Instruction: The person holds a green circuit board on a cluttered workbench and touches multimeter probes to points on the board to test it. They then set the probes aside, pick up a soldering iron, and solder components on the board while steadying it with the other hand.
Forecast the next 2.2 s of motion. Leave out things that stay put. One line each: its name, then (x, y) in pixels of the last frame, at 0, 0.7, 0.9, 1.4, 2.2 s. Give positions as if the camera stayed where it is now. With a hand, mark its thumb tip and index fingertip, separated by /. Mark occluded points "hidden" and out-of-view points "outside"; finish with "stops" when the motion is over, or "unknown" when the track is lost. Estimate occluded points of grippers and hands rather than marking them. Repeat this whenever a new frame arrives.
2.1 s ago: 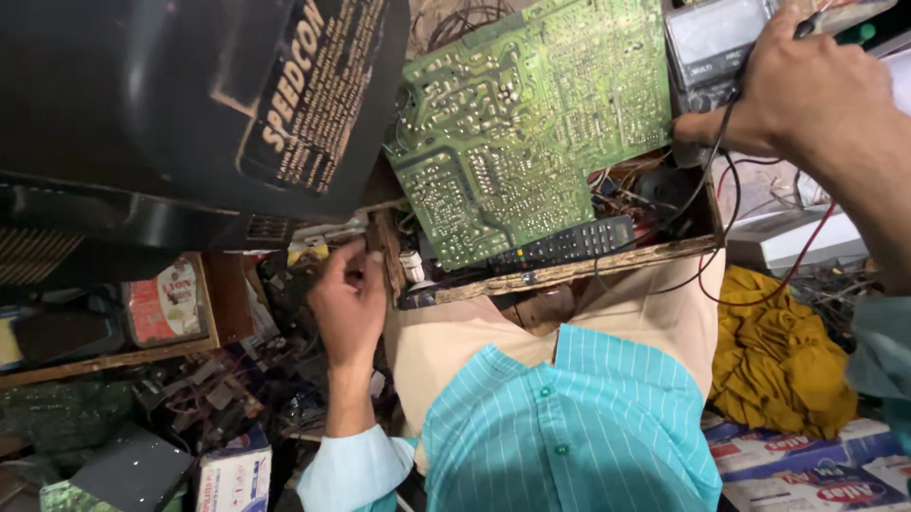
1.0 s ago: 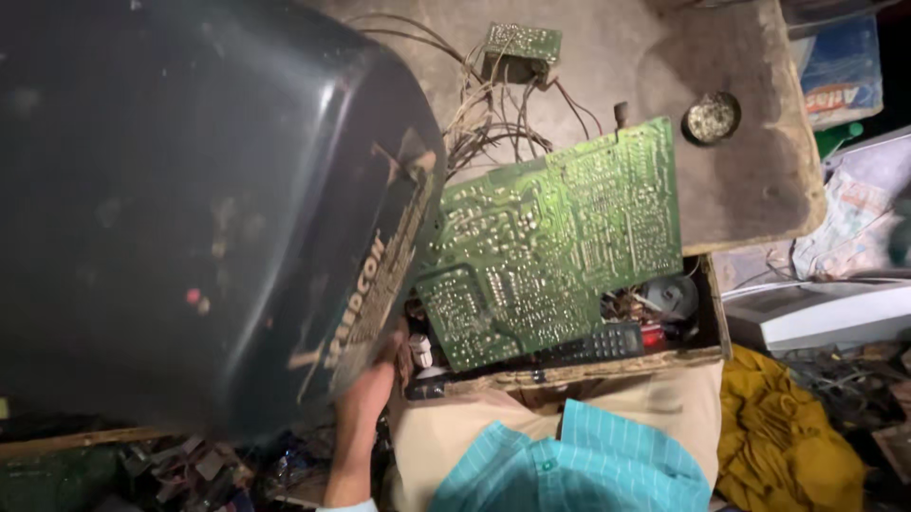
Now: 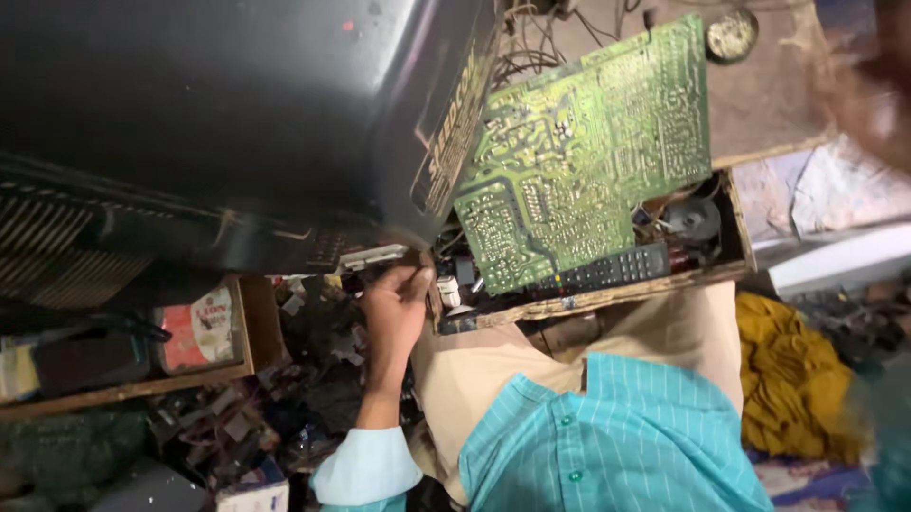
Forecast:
left hand: (430, 270)/(427, 265) (458, 263)/(434, 236) (462, 239)/(445, 226) (450, 224)/(441, 214) (454, 221)/(426, 169)
right hand: (812, 136)/(830, 89) (542, 250)/(547, 244) (539, 251)/(547, 253) (681, 278)/(661, 289) (774, 191)/(738, 191)

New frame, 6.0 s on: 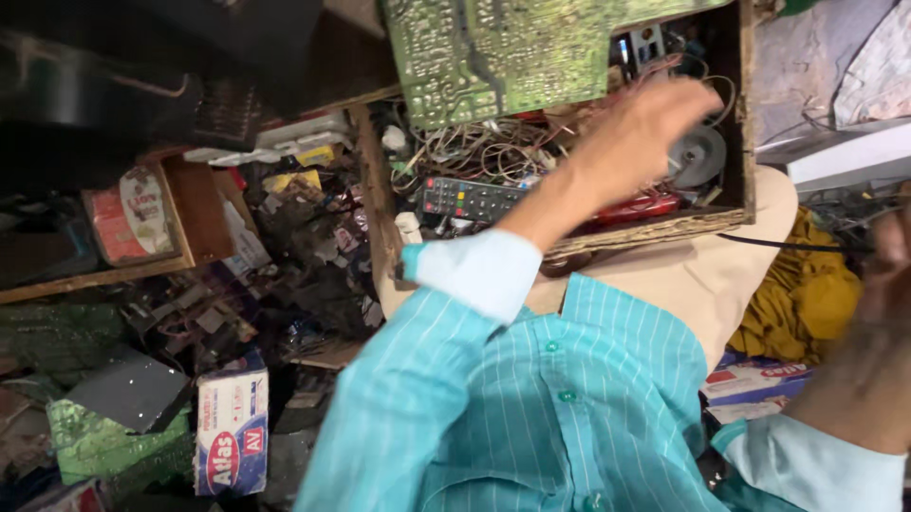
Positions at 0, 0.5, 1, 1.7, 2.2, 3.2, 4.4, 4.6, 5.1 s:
green circuit board: (512, 36) (512, 36) (512, 36) (512, 36) (512, 36) outside outside outside outside
yellow-handled soldering iron: hidden outside outside hidden hidden outside (692, 30) (697, 27) (699, 18)
wooden drawer: (558, 156) (558, 156) (558, 156) (560, 151) (555, 100) stops
small tan circuit board with wires: hidden hidden (555, 180) (528, 161) hidden hidden hidden hidden hidden
left hand: (690, 114)/(736, 85) (629, 127)/(639, 71) (560, 203)/(552, 142) (517, 271)/(523, 235) (499, 174)/(482, 149) outside (403, 25)/outside (474, 86)/(424, 44) (521, 18)/outside
right hand: outside outside/(893, 197) (888, 156)/(889, 157) outside outside outside (721, 69)/(736, 32) (722, 64)/(739, 27) (724, 54)/(737, 21)

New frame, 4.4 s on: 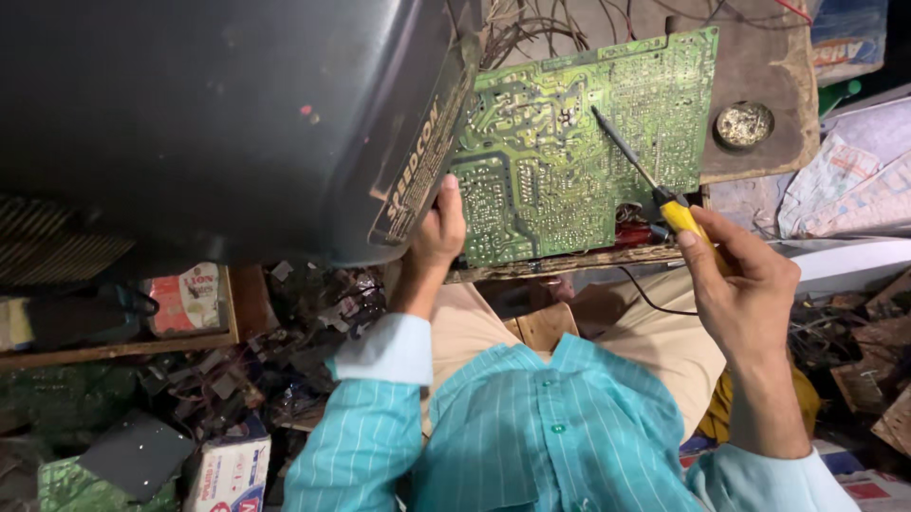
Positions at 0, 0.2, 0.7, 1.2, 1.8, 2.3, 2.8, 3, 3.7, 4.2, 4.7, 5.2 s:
yellow-handled soldering iron: (668, 203) (671, 203) (672, 194) (685, 198) (673, 201) (673, 202) (682, 201) (708, 189) (684, 187) (697, 171) (713, 171) (696, 177)
left hand: (451, 173)/(444, 150) (507, 229)/(474, 202) (543, 181)/(513, 134) (542, 185)/(516, 137) stops
right hand: (689, 235)/(699, 209) (690, 233)/(701, 207) (691, 223)/(699, 200) (700, 228)/(709, 205) (694, 230)/(706, 205) (692, 230)/(704, 205) (704, 228)/(717, 207) (726, 219)/(737, 199) (705, 218)/(719, 192) (719, 193)/(721, 169) (737, 198)/(746, 175) (720, 204)/(728, 178)

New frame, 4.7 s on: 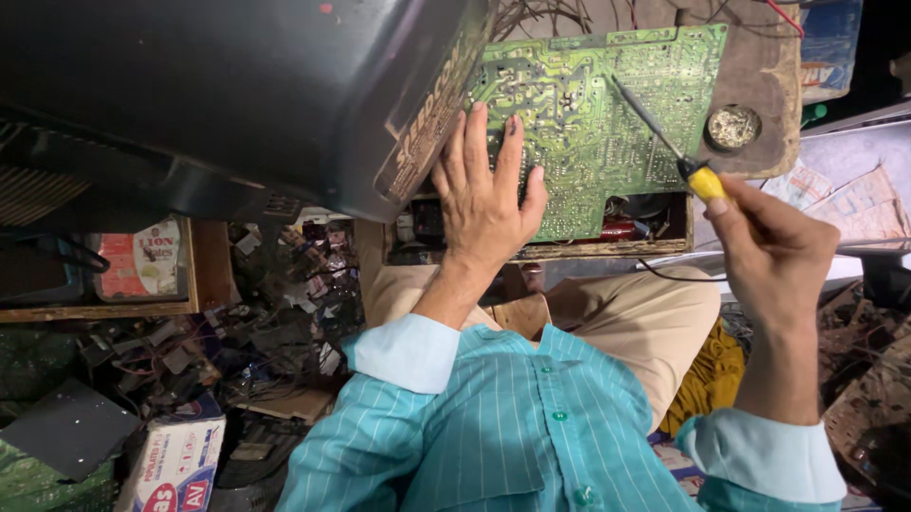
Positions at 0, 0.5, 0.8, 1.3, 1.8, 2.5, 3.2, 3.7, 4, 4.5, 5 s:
yellow-handled soldering iron: (696, 174) (680, 177) (680, 179) (676, 181) (685, 179) (671, 178) (670, 180) (684, 187) (669, 194) (658, 198) (644, 206)
right hand: (716, 201)/(726, 180) (700, 206)/(710, 181) (699, 206)/(708, 182) (696, 208)/(705, 184) (710, 208)/(720, 187) (692, 206)/(700, 180) (692, 208)/(701, 184) (703, 216)/(713, 196) (690, 221)/(703, 197) (677, 224)/(688, 201) (661, 235)/(671, 211)

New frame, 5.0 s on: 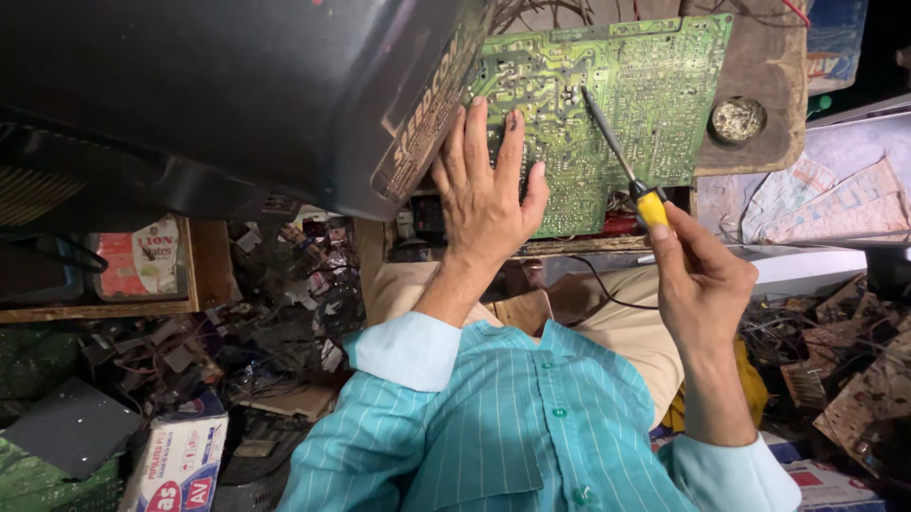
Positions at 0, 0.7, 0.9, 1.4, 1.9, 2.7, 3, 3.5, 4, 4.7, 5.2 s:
yellow-handled soldering iron: (645, 201) (643, 202) (643, 201) (676, 187) (670, 180) (696, 152) (742, 140) (688, 179) (682, 184) (678, 188) (707, 189)
right hand: (662, 229)/(673, 205) (656, 229)/(667, 205) (657, 228)/(668, 205) (695, 213)/(708, 189) (691, 207)/(699, 182) (726, 173)/(728, 151) (770, 166)/(780, 138) (710, 207)/(722, 182) (705, 211)/(716, 187) (697, 213)/(708, 190) (720, 216)/(733, 190)

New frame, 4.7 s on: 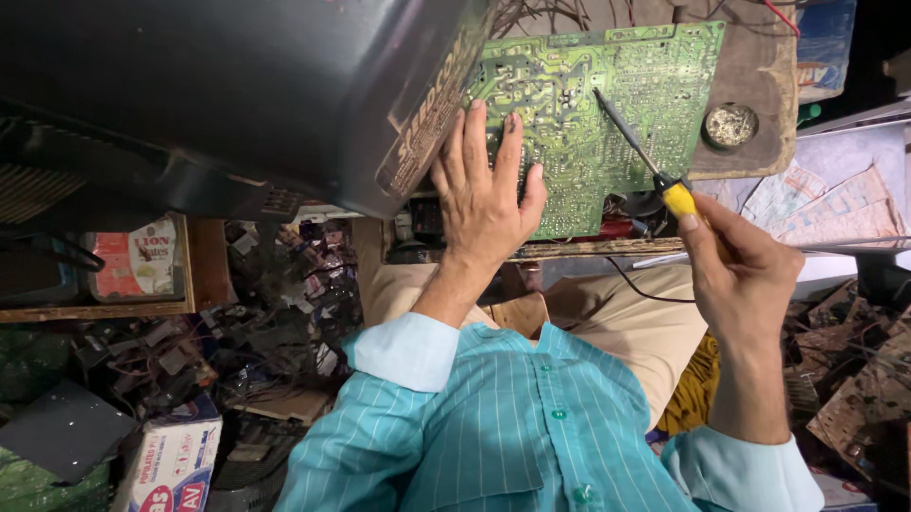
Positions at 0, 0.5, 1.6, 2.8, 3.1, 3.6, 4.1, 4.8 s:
yellow-handled soldering iron: (672, 192) (701, 193) (656, 199) stops
right hand: (691, 217)/(702, 194) (714, 219)/(726, 194) (669, 233)/(691, 202) (666, 236)/(684, 209) (665, 238)/(681, 207) (668, 230)/(678, 200) (669, 235)/(684, 207) (666, 235)/(683, 206)

